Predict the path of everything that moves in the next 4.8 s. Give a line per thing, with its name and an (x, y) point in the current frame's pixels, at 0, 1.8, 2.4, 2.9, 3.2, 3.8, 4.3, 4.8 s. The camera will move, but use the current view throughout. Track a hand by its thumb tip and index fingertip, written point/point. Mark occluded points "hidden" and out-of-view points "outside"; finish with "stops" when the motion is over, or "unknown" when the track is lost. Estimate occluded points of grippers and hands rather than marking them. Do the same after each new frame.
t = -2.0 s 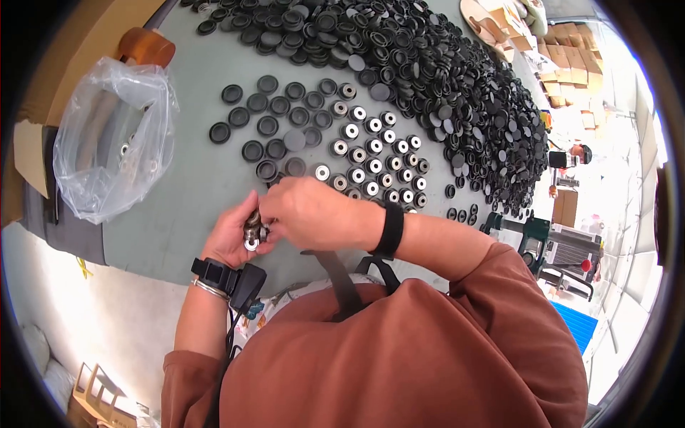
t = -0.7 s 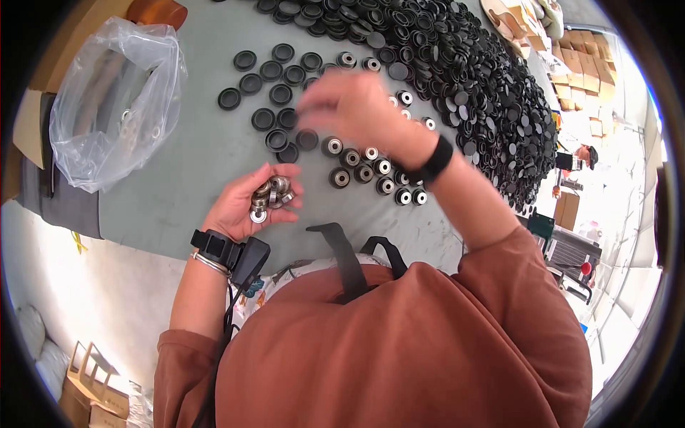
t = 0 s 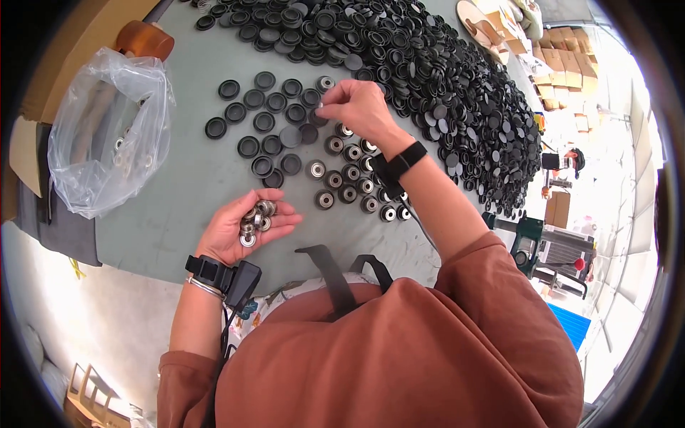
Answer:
right hand: (319, 115)/(325, 105) (313, 92)/(317, 91) (307, 99)/(311, 100) (306, 114)/(309, 110) (275, 212)/(264, 198) (324, 123)/(329, 112) (290, 185)/(283, 169) (310, 158)/(308, 143)

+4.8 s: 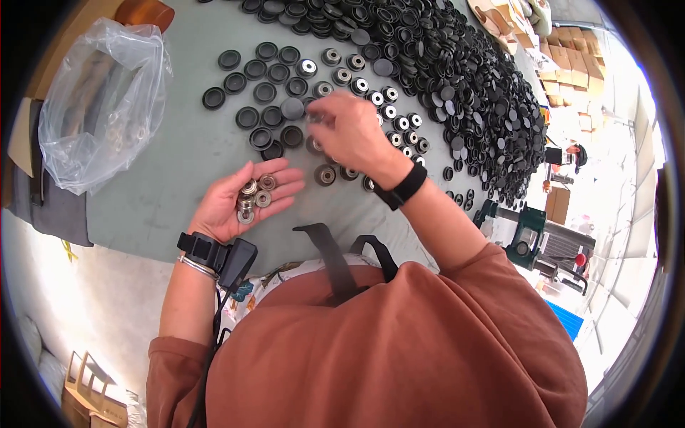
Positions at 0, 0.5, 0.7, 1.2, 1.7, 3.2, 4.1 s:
handful of metal bearings: (255, 197) (254, 198) (254, 198) (256, 205) stops
black plastic cap: (292, 108) (292, 108) (292, 108) (255, 129) (221, 171) (229, 149) (229, 149)
left hand: (249, 158)/(285, 161) (250, 158)/(286, 161) (249, 158)/(285, 162) (259, 169)/(292, 179) (264, 175)/(291, 186) (258, 165)/(293, 171) (245, 158)/(285, 173)
right hand: (313, 131)/(311, 115) (311, 116)/(313, 100) (310, 118)/(309, 95) (263, 141)/(261, 115) (239, 162)/(230, 152) (306, 145)/(307, 135) (275, 197)/(264, 185)

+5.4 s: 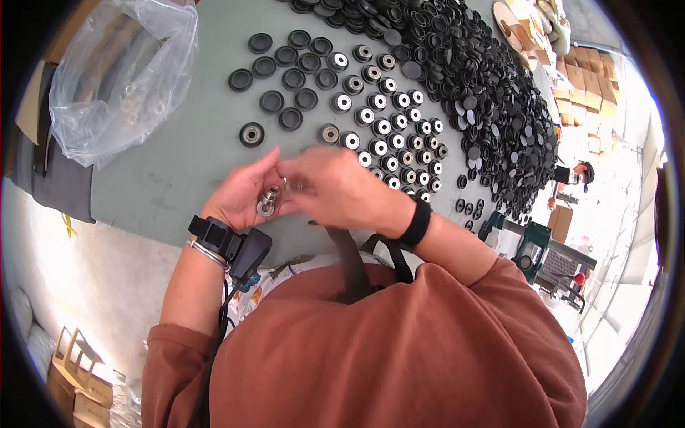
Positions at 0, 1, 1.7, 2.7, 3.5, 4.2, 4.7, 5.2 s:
metal bearing: (295, 184) (289, 124) stops
metal bearing: hidden hidden (304, 149) (308, 102) (308, 102) (308, 102) (308, 102) hidden
metal bearing: hidden hidden hidden hidden (264, 206) (274, 175) (296, 75) hidden
left hand: (273, 147)/(312, 168) (257, 136)/(304, 162) (261, 133)/(316, 164) (258, 130)/(313, 159) (262, 133)/(318, 158) (254, 132)/(311, 152) (269, 131)/(321, 152) (274, 154)/(315, 173)
right hand: (297, 192)/(291, 173) (286, 198)/(277, 181) (307, 166)/(303, 154) (279, 209)/(266, 197) (321, 84)/(330, 73) (281, 181)/(275, 165) (293, 85)/(303, 67) (289, 106)/(294, 81)

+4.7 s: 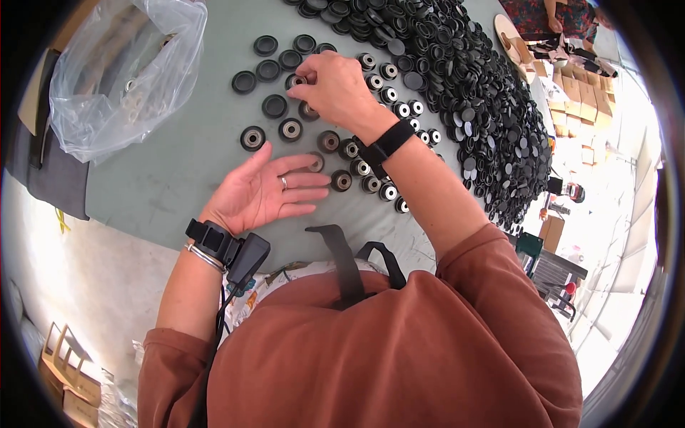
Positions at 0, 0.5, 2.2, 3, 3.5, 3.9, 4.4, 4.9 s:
clear plastic bag of bearings: (126, 77) (126, 77) (159, 92) (168, 94) (196, 104) (185, 105) (157, 104) (153, 100)
left hand: (268, 137)/(318, 160) (273, 161)/(313, 181) (168, 104)/(180, 85) (94, 171)/(83, 148) (121, 153)/(121, 138) (113, 120)/(128, 115) (99, 92)/(115, 82) (65, 129)/(68, 130)
right hand: (293, 91)/(303, 74) (289, 112)/(295, 87) (201, 100)/(195, 70) (120, 133)/(123, 116) (167, 117)/(179, 109) (141, 103)/(153, 94) (140, 107)/(145, 107) (121, 105)/(126, 102)

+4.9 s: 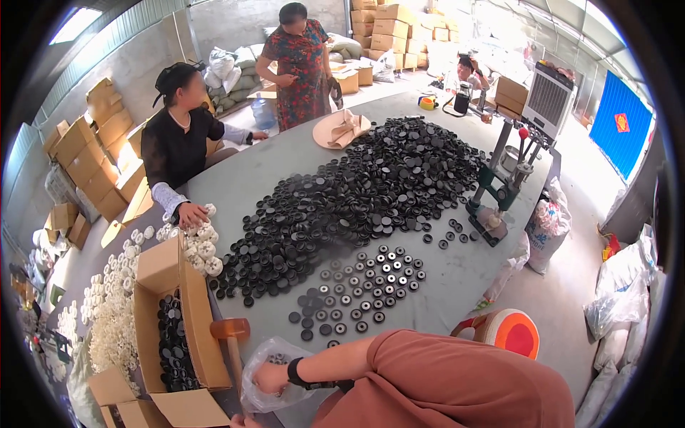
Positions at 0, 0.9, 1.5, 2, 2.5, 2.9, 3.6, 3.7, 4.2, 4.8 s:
handful of metal bearings: hidden hidden hidden (316, 378) (321, 389) (325, 381) (318, 375) (318, 375) (312, 359) (321, 356)
clear plastic bag of bearings: (278, 376) (262, 374) stops
left hand: (246, 415)/(248, 416) (262, 356)/(273, 350) (291, 358)/(299, 357) (312, 362)/(322, 364) (324, 384)/(327, 386) (323, 360)/(329, 364) (309, 356)/(315, 358) (308, 356)/(315, 358) (291, 343)/(311, 340) (301, 338)/(325, 342)
right hand: (267, 388)/(266, 387) (277, 391)/(284, 386) (294, 381)/(290, 372) (324, 357)/(305, 346) (335, 373)/(331, 368) (343, 325)/(340, 320) (320, 307)/(316, 302) (320, 308)/(315, 302) (312, 316)/(310, 312) (322, 344)/(319, 343)

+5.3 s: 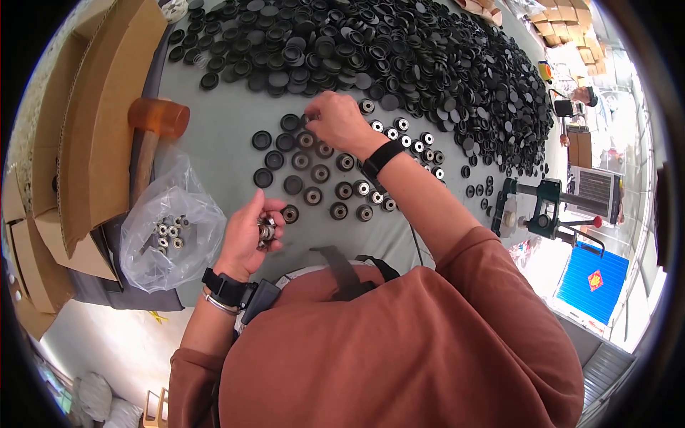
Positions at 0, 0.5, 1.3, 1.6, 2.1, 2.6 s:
left hand: (258, 190)/(281, 206) (244, 182)/(273, 189) (253, 192)/(273, 205) (250, 194)/(272, 205) (248, 189)/(278, 201) (253, 189)/(282, 201)
right hand: (311, 125)/(311, 114) (275, 177)/(273, 165) (297, 127)/(294, 116) (296, 127)/(294, 119) (280, 216)/(269, 212) (290, 171)/(283, 159)

